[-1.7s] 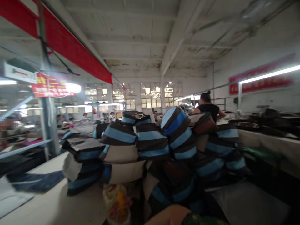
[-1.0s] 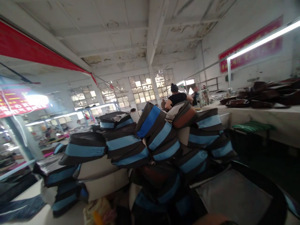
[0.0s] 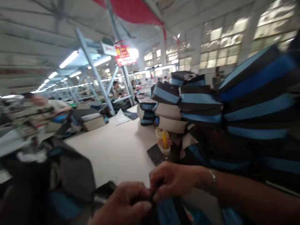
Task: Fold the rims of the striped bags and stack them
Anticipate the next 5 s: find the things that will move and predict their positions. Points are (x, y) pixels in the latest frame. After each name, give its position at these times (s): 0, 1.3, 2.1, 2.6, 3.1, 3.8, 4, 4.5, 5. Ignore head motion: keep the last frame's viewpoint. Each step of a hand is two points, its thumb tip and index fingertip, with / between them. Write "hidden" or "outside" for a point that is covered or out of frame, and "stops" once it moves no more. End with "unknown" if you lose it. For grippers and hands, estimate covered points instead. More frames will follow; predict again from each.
black bag with blue and brown stripes: (157, 211) outside outside outside outside outside outside outside outside
left hand: (149, 206)/(144, 210) (147, 213)/outside outside outside outside outside outside (119, 224)/outside (110, 222)/outside
right hand: (153, 211)/(151, 201) (152, 213)/(152, 216) outside outside outside outside outside outside outside

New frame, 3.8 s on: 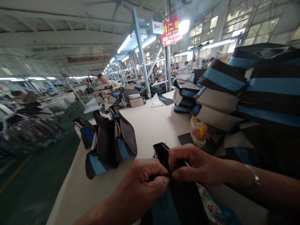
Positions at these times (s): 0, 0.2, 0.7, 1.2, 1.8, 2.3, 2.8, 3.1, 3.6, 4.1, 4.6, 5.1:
black bag with blue and brown stripes: (172, 194) (175, 188) (172, 183) (176, 184) (186, 194) (186, 193) (167, 174) (172, 180) (164, 165) (159, 164) (174, 186) (176, 183)
left hand: (166, 180)/(162, 190) (167, 177)/(158, 188) (172, 166)/(161, 176) (169, 161)/(165, 182) (175, 181)/(169, 188) (177, 177)/(167, 186) (152, 160)/(148, 170) (166, 159)/(167, 149) (157, 160)/(152, 152) (183, 181)/(175, 174) (188, 190)/(179, 183) (182, 178)/(180, 179)
right hand: (174, 182)/(175, 177) (177, 175)/(174, 172) (183, 172)/(179, 174) (181, 176)/(189, 178) (186, 186)/(199, 181) (186, 183)/(195, 180) (194, 171)/(194, 167) (164, 179)/(164, 175) (197, 181)/(185, 163) (185, 184)/(180, 164) (192, 197)/(189, 178) (190, 178)/(186, 170)

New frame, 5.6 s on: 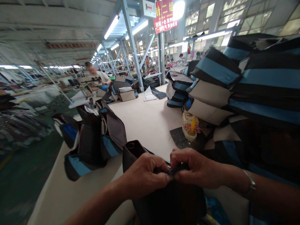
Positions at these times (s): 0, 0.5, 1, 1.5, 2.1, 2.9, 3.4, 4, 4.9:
black bag with blue and brown stripes: (162, 189) (162, 188) (166, 190) (173, 190) (137, 192) (136, 202) (138, 202) (142, 198) (143, 201)
left hand: (168, 180)/(167, 183) (164, 180)/(163, 184) (170, 192)/(165, 200) (171, 181)/(166, 188) (125, 186)/(132, 177) (140, 199)/(133, 202) (136, 190)/(126, 200) (133, 189)/(127, 199) (141, 192)/(135, 204)
right hand: (179, 177)/(176, 175) (175, 175)/(172, 178) (179, 182)/(185, 187) (181, 181)/(183, 180) (150, 216)/(149, 174) (147, 204)/(143, 178) (150, 187)/(142, 175) (141, 179)/(146, 181) (152, 173)/(148, 181)

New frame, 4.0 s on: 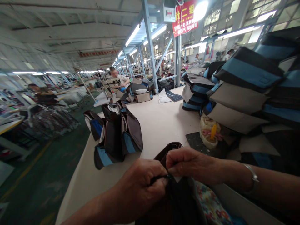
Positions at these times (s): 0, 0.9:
left hand: (161, 183)/(157, 190) (170, 186)/(163, 196)
right hand: (170, 174)/(173, 177) (182, 171)/(177, 178)

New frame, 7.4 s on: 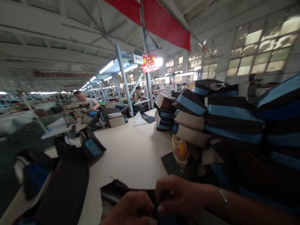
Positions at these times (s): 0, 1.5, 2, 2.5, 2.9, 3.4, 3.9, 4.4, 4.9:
black bag with blue stripe: (136, 205) outside outside outside outside outside outside outside outside
left hand: (148, 224)/(147, 217) outside (153, 223)/outside outside outside outside outside outside outside
right hand: (160, 219)/(160, 204) outside (171, 218)/(168, 218) outside outside outside outside outside outside

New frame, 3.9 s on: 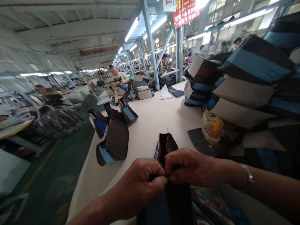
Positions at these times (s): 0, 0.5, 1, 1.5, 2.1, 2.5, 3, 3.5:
black bag with blue stripe: (165, 187) (166, 186) (167, 186) (168, 189) (171, 192) stops
left hand: (163, 184)/(158, 190) (171, 179)/(161, 186) (161, 182)/(158, 187) (178, 194)/(163, 193) (161, 190)/(163, 195) (169, 190)/(165, 193) (160, 188)/(161, 191) (165, 193)/(164, 195)
right hand: (172, 185)/(170, 182) (170, 177)/(169, 177) (172, 180)/(168, 176) (175, 195)/(171, 179) (177, 191)/(172, 180) (177, 194)/(172, 181) (175, 189)/(172, 182) (175, 192)/(171, 183)

